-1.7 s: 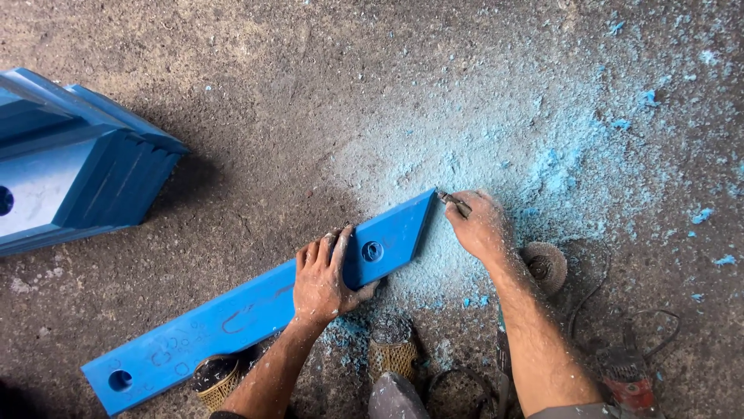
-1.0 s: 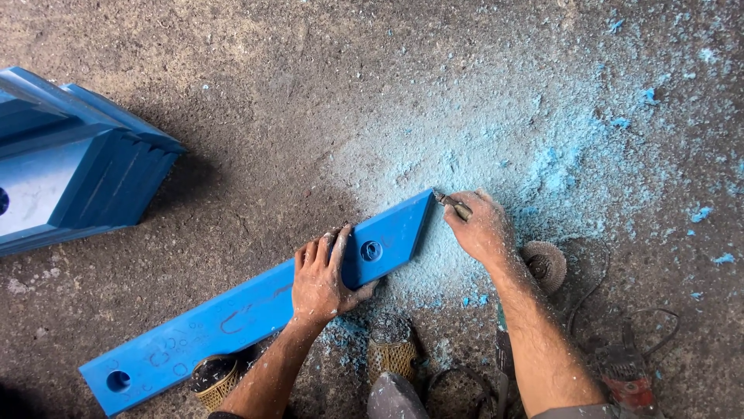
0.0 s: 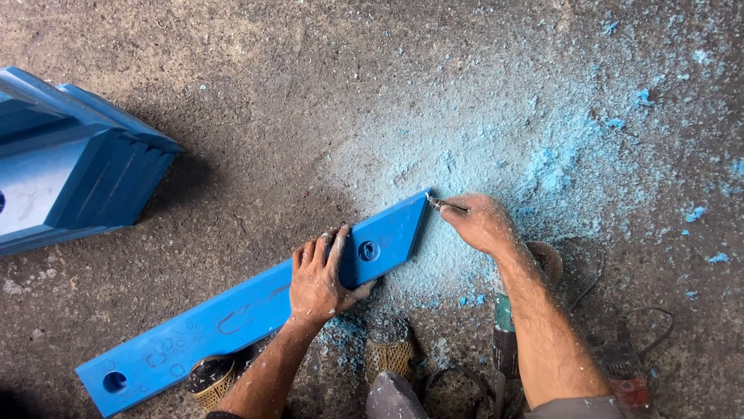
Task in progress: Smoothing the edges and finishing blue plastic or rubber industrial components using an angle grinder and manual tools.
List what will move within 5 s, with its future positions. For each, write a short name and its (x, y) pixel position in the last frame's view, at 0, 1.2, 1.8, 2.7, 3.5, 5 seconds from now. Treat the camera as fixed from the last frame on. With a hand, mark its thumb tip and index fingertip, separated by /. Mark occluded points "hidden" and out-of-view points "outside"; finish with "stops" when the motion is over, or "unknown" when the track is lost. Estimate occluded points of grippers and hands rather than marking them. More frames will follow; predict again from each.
small metal hand scraper: (448, 206) (504, 168) (456, 199) (453, 202) (446, 186) (460, 228)
right hand: (441, 214)/(445, 204) (489, 176)/(494, 168) (452, 201)/(455, 188) (446, 207)/(449, 192) (439, 196)/(443, 178) (453, 237)/(468, 245)

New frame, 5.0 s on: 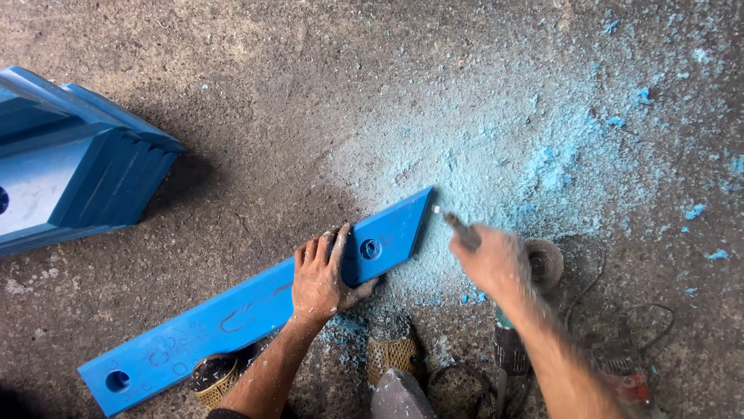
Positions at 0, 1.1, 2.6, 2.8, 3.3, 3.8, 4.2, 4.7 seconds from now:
blue plastic plank with angled tip and two holes: (263, 301) (284, 297) (284, 297) (284, 297) (284, 297) (286, 298) (284, 301) (290, 308)
small metal hand scraper: (462, 230) (446, 346) (433, 360) stops
teal angle grinder with green disc: (507, 314) (507, 314) (525, 325) (544, 318) (524, 304) (502, 274) (498, 272) (561, 304)
left hand: (375, 284)/(344, 224) (435, 169)/(425, 172) (524, 415)/(503, 359) (509, 400)/(489, 339) (491, 405)/(503, 365) (389, 296)/(358, 236) (390, 296)/(359, 237) (333, 299)/(332, 242)
right hand: (454, 239)/(469, 247) (436, 336)/(441, 331) (520, 363)/(514, 325) (531, 340)/(535, 304) (507, 321)/(517, 302) (488, 303)/(505, 274) (488, 299)/(510, 266) (525, 325)/(542, 305)

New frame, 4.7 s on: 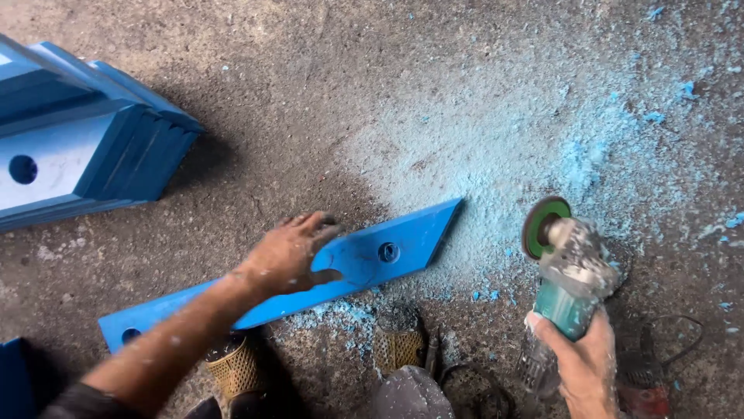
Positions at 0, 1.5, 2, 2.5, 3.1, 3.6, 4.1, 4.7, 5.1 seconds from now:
blue plastic plank with angled tip and two holes: (291, 291) (283, 267) (325, 260) (319, 257) (316, 257) (317, 255) (329, 255) stops
teal angle grinder with green disc: (567, 300) (449, 339) (446, 326) (458, 318) (521, 293) (548, 274) (523, 287) (464, 300) (410, 329)
left hand: (335, 284)/(336, 226) (281, 281)/(278, 251) (277, 287)/(270, 264) (266, 294)/(270, 259) (266, 291)/(267, 261) (263, 292)/(266, 260) (191, 323)/(183, 294) (192, 329)/(181, 307) (192, 327)/(182, 304)
right hand: (529, 320)/(548, 300) (427, 364)/(450, 330) (430, 349)/(454, 317) (448, 342)/(471, 305) (493, 324)/(512, 297) (517, 309)/(536, 284) (491, 320)/(511, 292) (434, 338)/(458, 300) (393, 363)/(423, 311)

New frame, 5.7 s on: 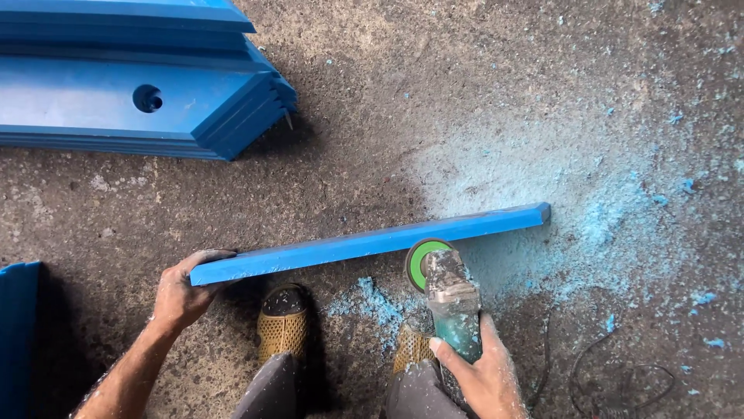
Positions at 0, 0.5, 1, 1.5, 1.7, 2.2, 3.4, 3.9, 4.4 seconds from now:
blue plastic plank with angled tip and two holes: (372, 243) (395, 246) (459, 236) (459, 238) (461, 236) (463, 233) (452, 241) (445, 242) (444, 241)
teal angle grinder with green disc: (456, 320) (474, 311) (495, 320) (484, 327) (443, 336) (404, 335) (424, 315) (397, 318) (386, 321)
left hand: (231, 275)/(230, 253) (250, 286)/(257, 257) (323, 276)/(327, 251) (320, 275)/(325, 250) (320, 275)/(325, 249) (315, 277)/(315, 248) (312, 282)/(312, 254) stops
right hand: (433, 345)/(454, 320) (451, 332)/(470, 308) (468, 341)/(490, 318) (463, 349)/(482, 327) (431, 361)/(446, 328) (394, 360)/(418, 306) (401, 335)/(433, 289) (380, 343)/(409, 284) (368, 348)/(393, 292)

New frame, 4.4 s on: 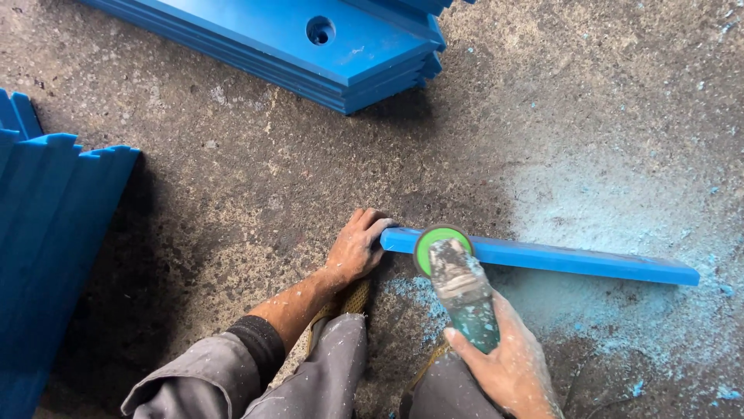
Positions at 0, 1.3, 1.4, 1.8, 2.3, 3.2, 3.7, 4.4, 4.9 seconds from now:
blue plastic plank with angled tip and two holes: (538, 257) (539, 259) (547, 259) (568, 258) (531, 246) (412, 227) (412, 227) (407, 225) (454, 229)
teal angle grinder with green disc: (471, 312) (511, 323) (569, 337) (578, 358) (560, 357) (492, 326) (497, 327) (531, 353) (574, 369)
left hand: (382, 247)/(392, 221) (381, 246)/(393, 220) (381, 247)/(391, 220) (387, 254)/(387, 237) (450, 249)/(466, 221) (390, 241)/(410, 213) (396, 241)/(412, 213) (448, 242)/(455, 217) (441, 247)/(468, 216)
right hand: (448, 330)/(481, 287) (491, 341)/(521, 315) (542, 351)/(565, 335) (564, 375)/(579, 352) (545, 368)/(547, 351) (480, 338)/(505, 316) (489, 339)/(501, 320) (521, 361)/(518, 342) (563, 378)/(557, 352)

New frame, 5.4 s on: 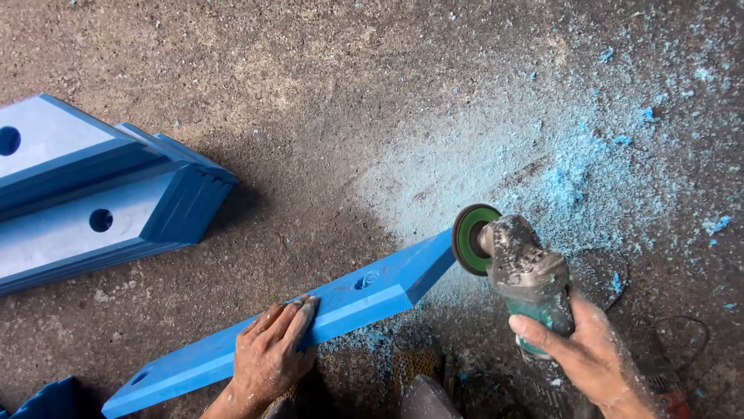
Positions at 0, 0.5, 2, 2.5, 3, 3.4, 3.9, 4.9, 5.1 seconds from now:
blue plastic plank with angled tip and two holes: (302, 320) (299, 320) (279, 298) (273, 287) (263, 283) (288, 270) (354, 265) (343, 262) (339, 264)
teal angle grinder with green disc: (536, 308) (545, 312) hidden hidden hidden (493, 344) (457, 317) (498, 286) (485, 293)
left hand: (310, 344)/(312, 297) (306, 344)/(311, 295) (341, 252)/(333, 262) (336, 253)/(320, 238) (275, 309)/(279, 254) (281, 284)/(281, 255) (343, 285)/(342, 264) (333, 281)/(331, 261) (333, 282)/(329, 261)

